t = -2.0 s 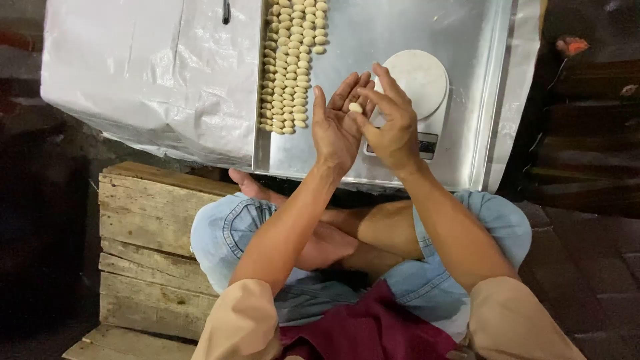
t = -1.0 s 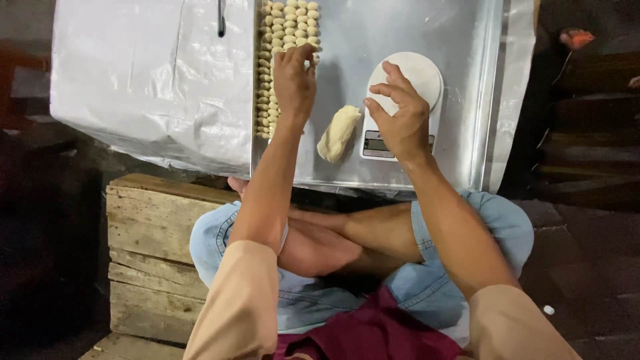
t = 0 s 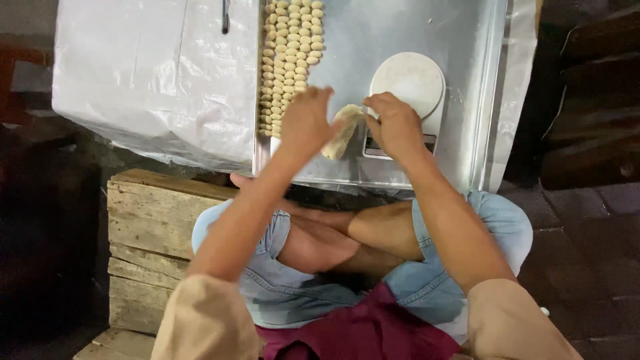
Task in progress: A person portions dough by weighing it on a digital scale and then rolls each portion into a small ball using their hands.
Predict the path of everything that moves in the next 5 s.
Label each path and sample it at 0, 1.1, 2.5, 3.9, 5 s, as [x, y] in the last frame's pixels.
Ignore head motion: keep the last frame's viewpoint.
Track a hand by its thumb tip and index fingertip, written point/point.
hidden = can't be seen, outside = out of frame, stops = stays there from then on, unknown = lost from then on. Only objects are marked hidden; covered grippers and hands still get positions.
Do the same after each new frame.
small dough ball: hidden [378, 92] [362, 103] [368, 95] [363, 96]
left hand: [344, 123]/[333, 92] [351, 131]/[346, 105] [356, 95]/[356, 95] [361, 93]/[364, 93] [362, 95]/[358, 91]
right hand: [366, 113]/[364, 101] [375, 95]/[379, 87] [365, 105]/[368, 94] [367, 102]/[372, 90] [363, 103]/[367, 90]

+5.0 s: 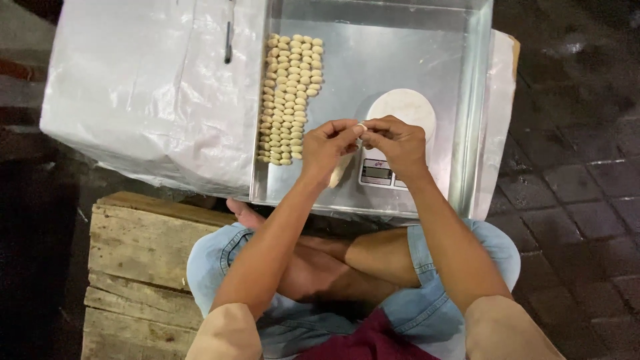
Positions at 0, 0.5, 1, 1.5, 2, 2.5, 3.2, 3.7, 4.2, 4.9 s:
left hand: [361, 127]/[357, 123] [357, 125]/[361, 128] [382, 157]/[391, 162] [355, 150]/[375, 132] [351, 189]/[356, 153] [354, 141]/[371, 138] [364, 184]/[367, 138] [374, 142]/[394, 148] [383, 145]/[387, 141] [353, 127]/[366, 125]
right hand: [362, 134]/[365, 123] [352, 141]/[364, 125] [374, 155]/[389, 109] [364, 175]/[380, 112] [364, 177]/[390, 127] [383, 164]/[385, 108] [373, 178]/[372, 117] [388, 160]/[394, 108] [382, 171]/[389, 108] [376, 178]/[367, 121]

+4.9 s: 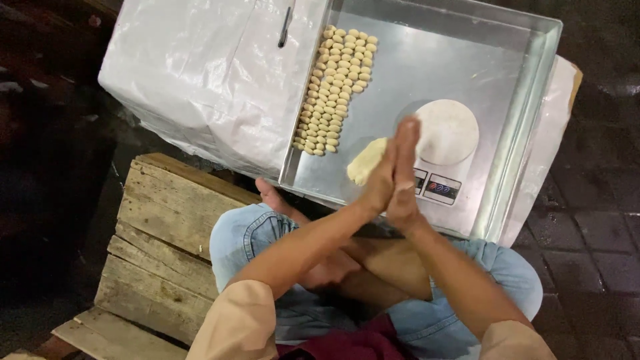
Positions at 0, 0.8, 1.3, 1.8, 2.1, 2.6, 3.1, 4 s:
small dough ball: hidden hidden [380, 141] [359, 97] [352, 94] stops
left hand: [400, 127]/[409, 128] [402, 137]/[413, 154] [356, 111]/[391, 108] [281, 79]/[296, 67] [291, 74]/[304, 62] [300, 75]/[315, 65] [383, 164]/[374, 136] [373, 164]/[372, 146]
right hand: [414, 181]/[414, 124] [419, 142]/[430, 109] [379, 144]/[384, 137] [362, 102]/[361, 95] [358, 98]/[356, 92] [357, 94]/[359, 92] [404, 153]/[409, 145] [385, 153]/[387, 147]

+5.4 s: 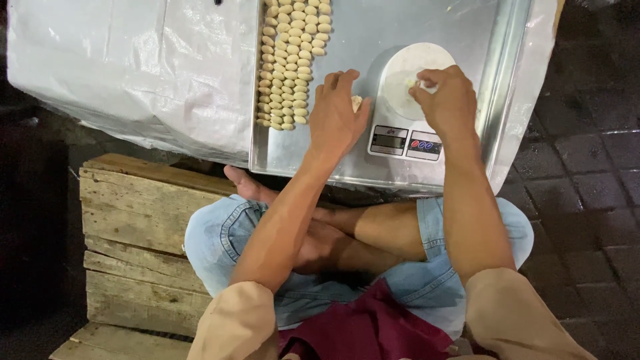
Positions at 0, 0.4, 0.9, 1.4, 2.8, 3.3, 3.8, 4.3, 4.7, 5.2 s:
small dough ball: [421, 84] [381, 89] [384, 89] [373, 85] hidden hidden hidden hidden hidden hidden
left hand: [365, 101]/[356, 76] [375, 90]/[376, 82] [378, 85]/[381, 87] [371, 84]/[370, 74] [389, 94]/[387, 100] [368, 83]/[411, 96] [371, 105]/[407, 104] [369, 108]/[394, 77] [364, 64]/[380, 68] [362, 93]/[386, 57]
right hand: [413, 87]/[420, 77] [383, 97]/[388, 85] [383, 92]/[390, 79] [378, 88]/[384, 77] [398, 130]/[403, 52] [371, 179]/[367, 90] [361, 180]/[363, 89] [373, 158]/[383, 72] [348, 162]/[364, 80] [360, 147]/[375, 73]

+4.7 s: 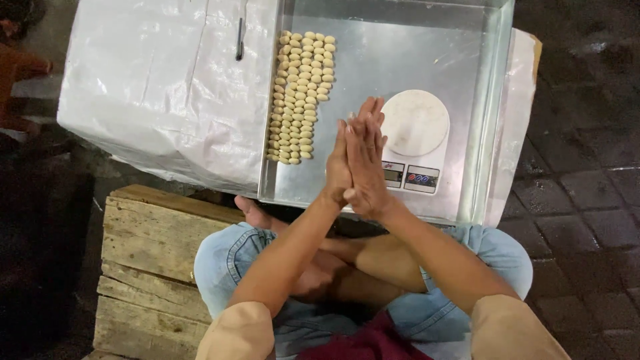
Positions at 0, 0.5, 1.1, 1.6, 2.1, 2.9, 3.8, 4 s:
left hand: [359, 107]/[376, 110] [357, 131]/[378, 101] [365, 148]/[378, 117] [375, 151]/[379, 127] [367, 137]/[390, 128] [373, 129]/[391, 124] [315, 110]/[316, 91] [314, 110]/[322, 95]
right hand: [345, 190]/[358, 120] [356, 178]/[369, 114] [370, 172]/[383, 106] [356, 183]/[360, 119] [370, 175]/[374, 113] [397, 157]/[394, 102] [406, 108]/[405, 90] [400, 109]/[400, 92]

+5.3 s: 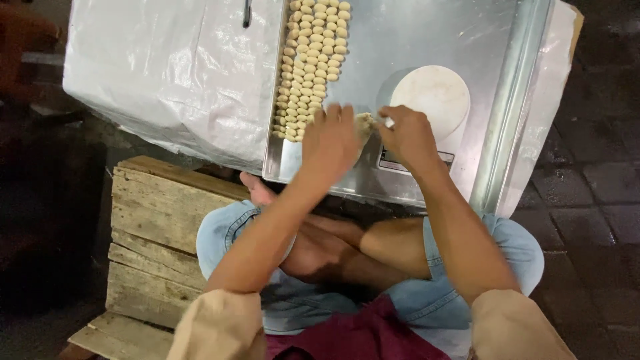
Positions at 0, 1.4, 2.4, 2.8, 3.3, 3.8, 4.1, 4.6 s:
small dough ball: hidden [379, 125] [421, 105] [402, 111] [382, 116] [383, 108] [382, 113] [372, 104]
left hand: [355, 136]/[346, 109] [363, 140]/[370, 114] [381, 136]/[376, 111] [386, 120]/[382, 103] [378, 107]/[381, 108] [378, 107]/[376, 102] [376, 106]/[381, 109] [369, 105]/[372, 103]
right hand: [378, 120]/[381, 108] [375, 135]/[383, 128] [435, 104]/[434, 96] [403, 115]/[406, 107] [381, 122]/[385, 106] [385, 109]/[387, 106] [384, 112]/[389, 103] [374, 107]/[370, 102]

